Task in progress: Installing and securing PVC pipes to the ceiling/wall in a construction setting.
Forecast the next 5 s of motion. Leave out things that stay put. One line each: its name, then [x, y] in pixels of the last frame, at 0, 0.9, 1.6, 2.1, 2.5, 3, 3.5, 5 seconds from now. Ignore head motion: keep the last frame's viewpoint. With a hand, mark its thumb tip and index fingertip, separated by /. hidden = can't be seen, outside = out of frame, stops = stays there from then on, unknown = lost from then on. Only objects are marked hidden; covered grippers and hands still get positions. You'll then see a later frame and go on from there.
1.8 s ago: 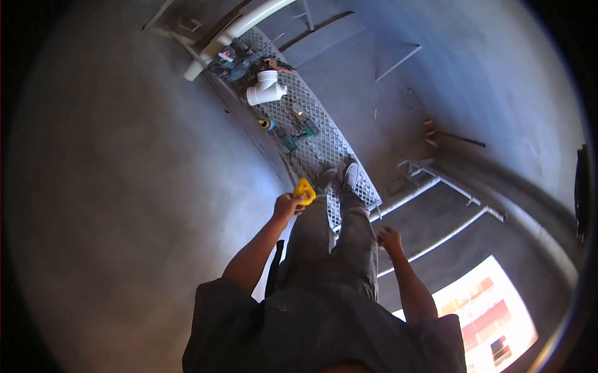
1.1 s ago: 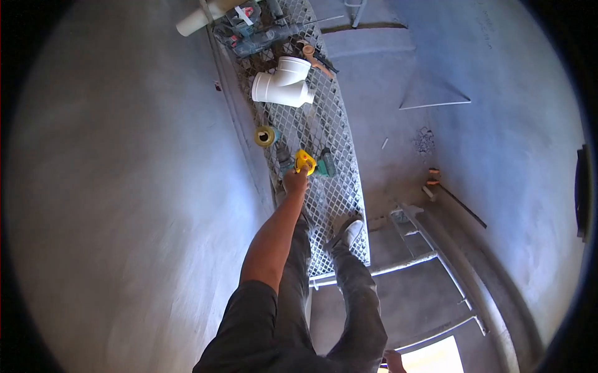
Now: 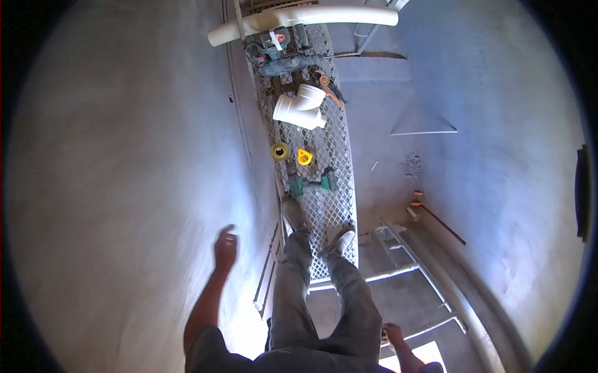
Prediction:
left hand: [233, 237]/[233, 228] [128, 257]/[123, 251] [139, 264]/[131, 253] unknown
right hand: [382, 326]/[379, 326] [370, 306]/[369, 307] [377, 219]/[378, 216] unknown

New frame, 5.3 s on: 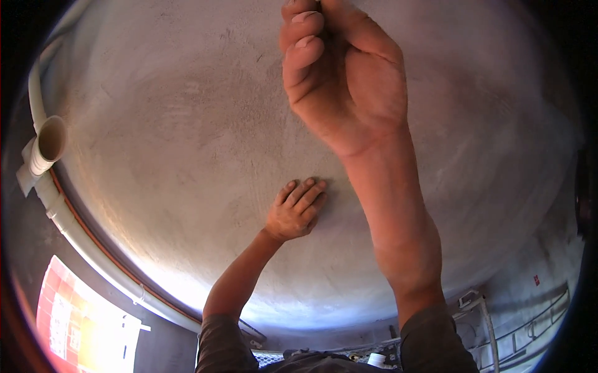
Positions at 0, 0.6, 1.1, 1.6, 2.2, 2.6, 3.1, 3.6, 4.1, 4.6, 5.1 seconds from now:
long wide white PVC pipe: [434, 356] [434, 356] [434, 356] [434, 356] [434, 356] [434, 356] [434, 356] [434, 356] [434, 356] [434, 356] [443, 367]
left hand: [314, 211]/[323, 197] [317, 206]/[327, 195] [302, 209]/[307, 190] [369, 231]/[378, 220] [412, 248]/[422, 240] [409, 246]/[422, 234] [428, 260]/[439, 252] unknown
right hand: outside [339, 10]/[286, 12] [374, 358]/[356, 346] [447, 355]/[444, 348] [395, 369]/[395, 368] outside outside outside outside outside outside

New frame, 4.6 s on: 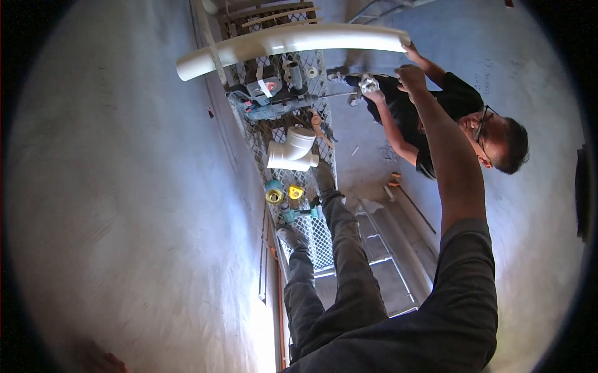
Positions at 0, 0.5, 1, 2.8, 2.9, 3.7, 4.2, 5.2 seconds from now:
long wide white PVC pipe: [293, 38] [340, 33] [385, 47] [288, 288] [283, 287] [278, 311] [307, 333] [333, 313]
left hand: [101, 350]/[86, 346] [100, 340]/[86, 338] [100, 340]/[87, 339] [259, 368]/[249, 357] [261, 366]/[252, 356] [297, 360]/[294, 353] [339, 354]/[341, 350] [358, 369]/[358, 364]
right hand: [398, 69]/[399, 72] [421, 66]/[419, 64] [402, 109]/[392, 115] [250, 352]/[212, 325] [239, 354]/[205, 327] unknown

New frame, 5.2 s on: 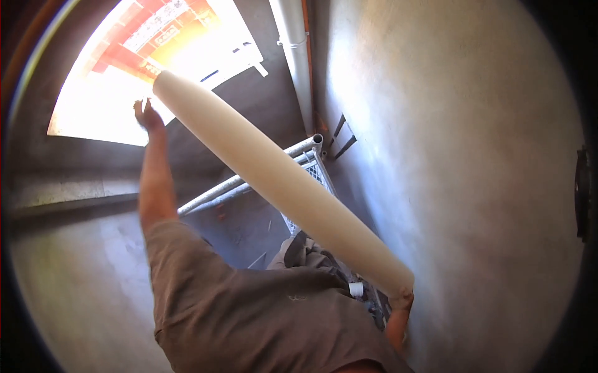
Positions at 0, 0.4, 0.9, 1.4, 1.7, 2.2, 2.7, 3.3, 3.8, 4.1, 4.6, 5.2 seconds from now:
long wide white PVC pipe: [280, 182] [296, 156] [277, 129] [279, 128] [281, 129] [285, 135] stops
left hand: [181, 99]/[184, 98] [278, 138]/[293, 135] [247, 116]/[265, 116] [284, 139]/[278, 139] [285, 138]/[272, 136] [279, 128]/[269, 119] [320, 140]/[322, 127] [344, 171]/[348, 160] [347, 169]/[353, 158] [354, 187]/[358, 175] [336, 183]/[338, 178] [351, 230]/[353, 228]
right hand: [393, 297]/[400, 283] [383, 261]/[381, 243] [329, 192]/[325, 187] [329, 186]/[325, 186] [346, 195]/[335, 197] [344, 227]/[337, 229] [323, 265]/[320, 262] [334, 272]/[330, 270] [326, 271]/[323, 271] [338, 274]/[337, 277] [349, 270]/[344, 274] [319, 276]/[318, 276]

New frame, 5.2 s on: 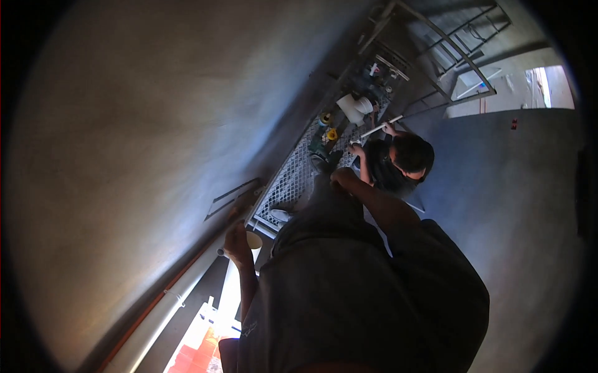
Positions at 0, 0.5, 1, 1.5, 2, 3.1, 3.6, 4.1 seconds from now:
left hand: [241, 226]/[241, 223] [249, 219]/[250, 216] [250, 217]/[251, 214] [249, 214]/[250, 212] [251, 218]/[251, 215] [251, 218]/[252, 215] [257, 208]/[257, 206] [249, 199]/[251, 197]
right hand: [332, 182]/[333, 182] [330, 179]/[331, 181] [334, 182]/[332, 184] [333, 181]/[332, 183] [331, 180]/[332, 183] [328, 177]/[329, 179] [336, 184]/[335, 187] [334, 169]/[334, 171]

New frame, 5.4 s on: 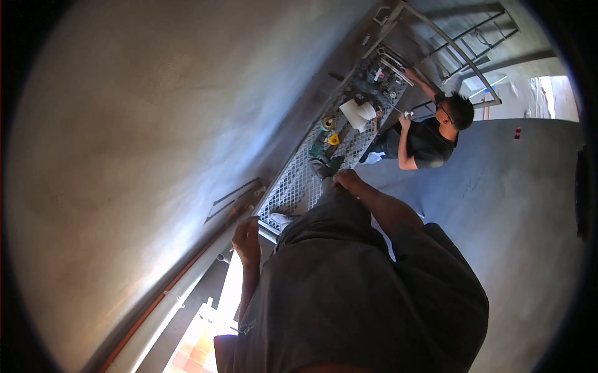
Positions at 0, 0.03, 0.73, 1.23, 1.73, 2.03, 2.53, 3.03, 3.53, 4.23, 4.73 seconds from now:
left hand: [253, 222]/[254, 219] [253, 223]/[254, 219] [260, 207]/[261, 207] [261, 205]/[260, 199] [255, 208]/[258, 202] [258, 210]/[255, 199] [256, 206]/[256, 200] [265, 210]/[265, 204] [267, 213]/[270, 208] [268, 208]/[273, 203] [284, 208]/[289, 207]
right hand: [334, 182]/[333, 184] [334, 182]/[333, 184] [339, 176]/[340, 179] [329, 172]/[329, 177] [323, 171]/[325, 174] [319, 169]/[321, 172] [320, 175]/[321, 180] [318, 177]/[317, 175] [315, 174]/[317, 174] [318, 175]/[319, 178] [316, 164]/[316, 172]

